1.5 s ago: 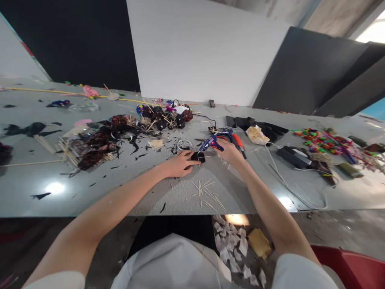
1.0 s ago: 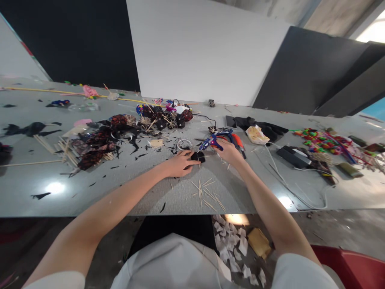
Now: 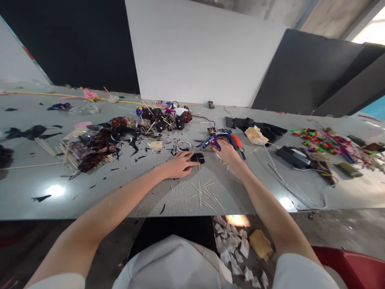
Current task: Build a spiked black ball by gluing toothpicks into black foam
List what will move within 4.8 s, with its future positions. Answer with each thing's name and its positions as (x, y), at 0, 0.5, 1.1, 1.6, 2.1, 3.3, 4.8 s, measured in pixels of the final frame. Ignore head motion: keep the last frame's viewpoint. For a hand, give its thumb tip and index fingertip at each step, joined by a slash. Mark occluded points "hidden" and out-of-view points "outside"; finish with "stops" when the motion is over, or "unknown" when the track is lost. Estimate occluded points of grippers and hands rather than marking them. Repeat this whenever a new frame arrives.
blue hot glue gun: (211, 142) (217, 140) (220, 142) stops
wooden toothpick: hidden hidden (209, 183) (207, 169) (205, 154) (198, 155) (197, 156)
right hand: (214, 147)/(213, 142) (213, 148)/(217, 145) (211, 182)/(212, 181) (214, 170)/(214, 168) (206, 155)/(204, 154) (196, 145)/(195, 146) (195, 144)/(195, 145)

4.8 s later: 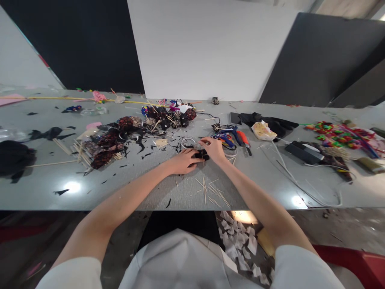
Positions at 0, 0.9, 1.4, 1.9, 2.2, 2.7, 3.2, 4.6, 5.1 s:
right hand: (200, 141)/(200, 142) (209, 150)/(204, 151) (207, 150)/(203, 152) stops

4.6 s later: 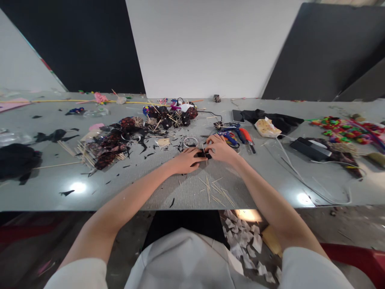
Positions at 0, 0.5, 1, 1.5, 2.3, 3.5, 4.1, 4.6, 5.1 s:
left hand: (199, 164)/(208, 161) (199, 164)/(208, 160) (199, 164)/(208, 161) (199, 164)/(208, 161) (195, 156)/(200, 153) stops

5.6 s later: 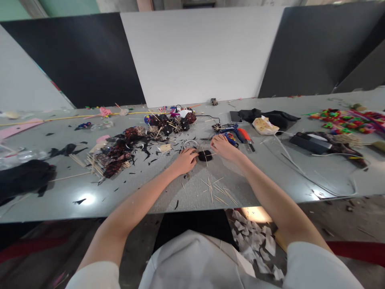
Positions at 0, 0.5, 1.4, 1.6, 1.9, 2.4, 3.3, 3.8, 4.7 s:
right hand: (212, 146)/(211, 147) (210, 148)/(210, 149) (204, 153)/(206, 154) (205, 152)/(206, 154) (205, 151)/(207, 153) (207, 150)/(209, 152) (209, 149)/(210, 150) (213, 147)/(214, 147) (216, 144)/(214, 141)

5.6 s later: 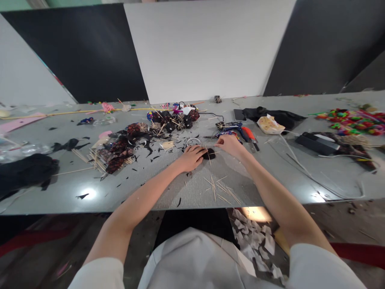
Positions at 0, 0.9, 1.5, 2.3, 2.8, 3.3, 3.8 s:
blue hot glue gun: (231, 134) (229, 135) (233, 123) (231, 131) stops
wooden toothpick: hidden hidden hidden hidden (213, 184) (213, 183) (216, 175)
left hand: (203, 158)/(209, 152) (198, 151)/(201, 151) (204, 151)/(203, 154) (205, 151)/(207, 148) (203, 154)/(213, 150) (215, 178)/(214, 177) (213, 170)/(212, 173)
right hand: (215, 145)/(217, 146) (223, 137)/(233, 135) (234, 128)/(240, 124) (229, 139)/(235, 139) stops

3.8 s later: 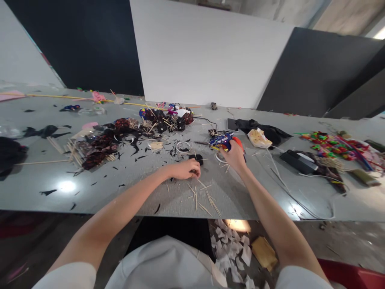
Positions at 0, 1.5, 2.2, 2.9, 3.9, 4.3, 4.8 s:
blue hot glue gun: (221, 140) (207, 147) (206, 148) (206, 148) (204, 148) stops
wooden toothpick: (200, 181) (185, 142) stops
left hand: (198, 177)/(196, 180) (183, 145)/(182, 145) stops
right hand: (221, 148)/(226, 147) (212, 153)/(210, 145) (212, 153)/(209, 146) (212, 153)/(209, 147) (211, 153)/(208, 146) stops

